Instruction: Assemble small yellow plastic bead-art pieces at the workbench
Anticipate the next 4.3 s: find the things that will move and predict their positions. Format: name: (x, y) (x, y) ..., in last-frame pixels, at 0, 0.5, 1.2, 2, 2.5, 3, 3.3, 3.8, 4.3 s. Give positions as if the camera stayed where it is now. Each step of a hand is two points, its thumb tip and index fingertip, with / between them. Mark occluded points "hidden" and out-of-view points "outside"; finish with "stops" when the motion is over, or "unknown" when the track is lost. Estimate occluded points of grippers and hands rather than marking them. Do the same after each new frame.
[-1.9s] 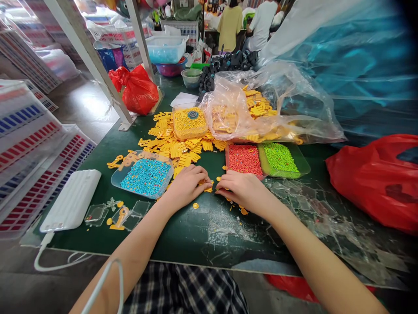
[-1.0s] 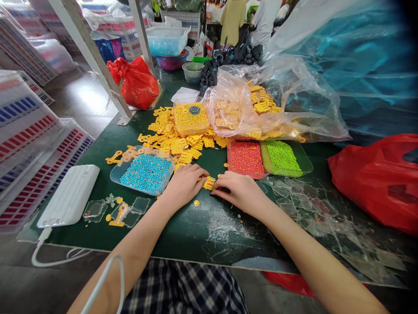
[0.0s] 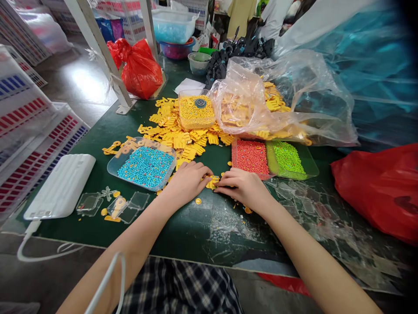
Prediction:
clear plastic cover: hidden hidden hidden (256, 183) (233, 161) (231, 168) (234, 167) (236, 169) (233, 172)
left hand: (210, 178)/(210, 178) (210, 178)/(210, 178) (219, 179)/(219, 177) (251, 186)/(249, 188) (228, 162)/(227, 163) (232, 167)/(230, 174) (231, 166)/(231, 172) (235, 169)/(233, 177) (228, 170)/(228, 177)
right hand: (213, 190)/(214, 189) (216, 184)/(215, 186) (282, 143)/(285, 148) (261, 152)/(247, 161) (233, 171)/(232, 179) (235, 172)/(237, 185) (241, 168)/(243, 182) (242, 168)/(245, 183) (239, 171)/(246, 186)

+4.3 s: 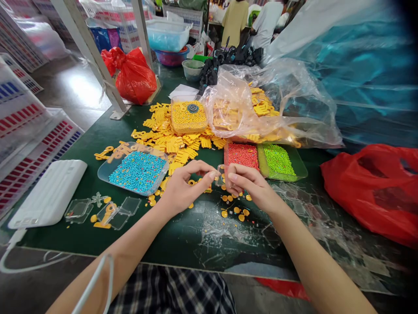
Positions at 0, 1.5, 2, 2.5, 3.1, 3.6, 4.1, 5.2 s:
clear plastic cover: (221, 175) (216, 183) (216, 177) (212, 181) (215, 186) (222, 180) (221, 178) (217, 185)
left hand: (217, 174)/(218, 180) (220, 172)/(214, 185) (223, 178)/(212, 174) (219, 175)/(216, 186) (220, 171)/(212, 195) (227, 189)/(221, 191) (226, 194)/(223, 172) (222, 193)/(224, 179)
right hand: (226, 175)/(234, 189) (223, 181)/(231, 196) (222, 177)/(228, 196) (219, 181)/(226, 200) (223, 183)/(228, 201) (229, 179)/(234, 197) (228, 177)/(231, 193) (295, 194)/(285, 198)

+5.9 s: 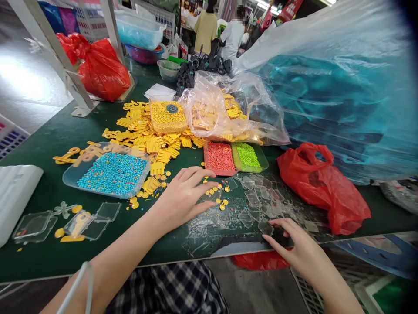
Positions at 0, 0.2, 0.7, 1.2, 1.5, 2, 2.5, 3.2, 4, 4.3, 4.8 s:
clear plastic cover: (190, 172) (188, 170) (183, 165) hidden hidden hidden hidden hidden (181, 164) stops
clear plastic cover: (281, 235) (282, 228) (200, 179) (197, 174) (195, 171) (196, 166) (196, 166) (192, 173) (190, 180) stops
left hand: (215, 201)/(217, 186) (216, 200)/(217, 186) (184, 169)/(183, 153) (191, 187)/(200, 170) (194, 177)/(197, 164) (196, 175)/(199, 157) (190, 158)/(187, 150) (195, 183)/(197, 168) (191, 186)/(189, 175) (190, 188)/(189, 175) (186, 186)/(187, 178)
right hand: (266, 233)/(267, 224) (271, 226)/(271, 225) (202, 179)/(204, 184) (196, 167)/(199, 180) (197, 166)/(200, 177) (196, 169)/(198, 179) (198, 169)/(205, 181) (194, 175)/(200, 184) (196, 188)/(192, 176) (195, 186)/(192, 177) (194, 188)/(192, 179)

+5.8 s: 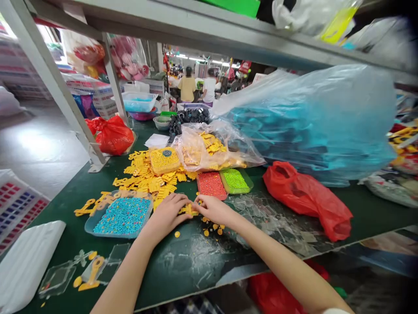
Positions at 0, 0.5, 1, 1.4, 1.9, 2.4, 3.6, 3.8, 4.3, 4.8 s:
yellow plastic bead frame: (189, 209) (211, 134) hidden hidden hidden hidden hidden hidden hidden hidden
clear plastic cover: (182, 198) (182, 198) (188, 205) (183, 200) (190, 199) (190, 199) stops
clear plastic cover: (191, 209) (214, 134) hidden hidden hidden hidden hidden hidden hidden hidden
left hand: (192, 216)/(192, 205) (173, 199)/(176, 189) (185, 210)/(188, 200) (184, 209)/(186, 197) (185, 199)/(189, 194) (190, 200)/(191, 195) (192, 203)/(190, 188) (192, 204)/(190, 187) (189, 199)/(192, 188) (190, 205)/(193, 193)
right hand: (192, 208)/(194, 210) (212, 136)/(217, 134) (192, 188)/(193, 191) (195, 198)/(194, 200) (201, 195)/(201, 196) (188, 202)/(192, 207) stops

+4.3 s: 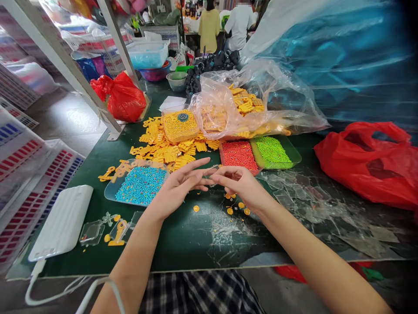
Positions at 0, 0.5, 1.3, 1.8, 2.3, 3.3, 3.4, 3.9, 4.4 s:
clear plastic cover: (213, 174) (211, 174) (209, 175) (212, 172) (211, 172) (218, 165) (215, 167) (202, 183) (209, 178)
left hand: (207, 174)/(211, 159) (208, 181)/(212, 166) (208, 182)/(212, 167) (204, 176)/(202, 163) (193, 165)/(185, 155) (208, 176)/(201, 165) (202, 171)/(194, 161) (198, 167)/(190, 160) (206, 174)/(199, 166)
right hand: (209, 177)/(211, 183) (207, 177)/(208, 183) (205, 176)/(208, 183) (209, 173)/(211, 178) (208, 175)/(210, 179) (215, 166)/(214, 171) (212, 168)/(212, 173) (200, 186)/(203, 192) (200, 182)/(213, 187)

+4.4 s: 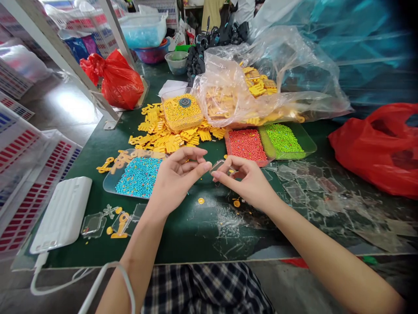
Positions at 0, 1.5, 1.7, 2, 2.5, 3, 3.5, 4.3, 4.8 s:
clear plastic cover: (217, 169) (216, 171) (215, 173) (215, 174) (218, 169) (222, 169) (215, 172) (216, 179) (218, 173)
left hand: (213, 165)/(205, 155) (212, 164)/(204, 158) (213, 164)/(205, 158) (217, 167)/(207, 161) (217, 167)/(203, 161) (211, 163)/(195, 162) (214, 165)/(200, 161) (213, 169)/(203, 162) (214, 170)/(204, 163)
right hand: (206, 173)/(220, 178) (208, 179)/(214, 171) (208, 180)/(211, 172) (206, 180)/(211, 181) (211, 172)/(213, 176) (216, 171)/(217, 174) (209, 178)/(210, 169) (210, 182)/(223, 188) (210, 177)/(221, 172)

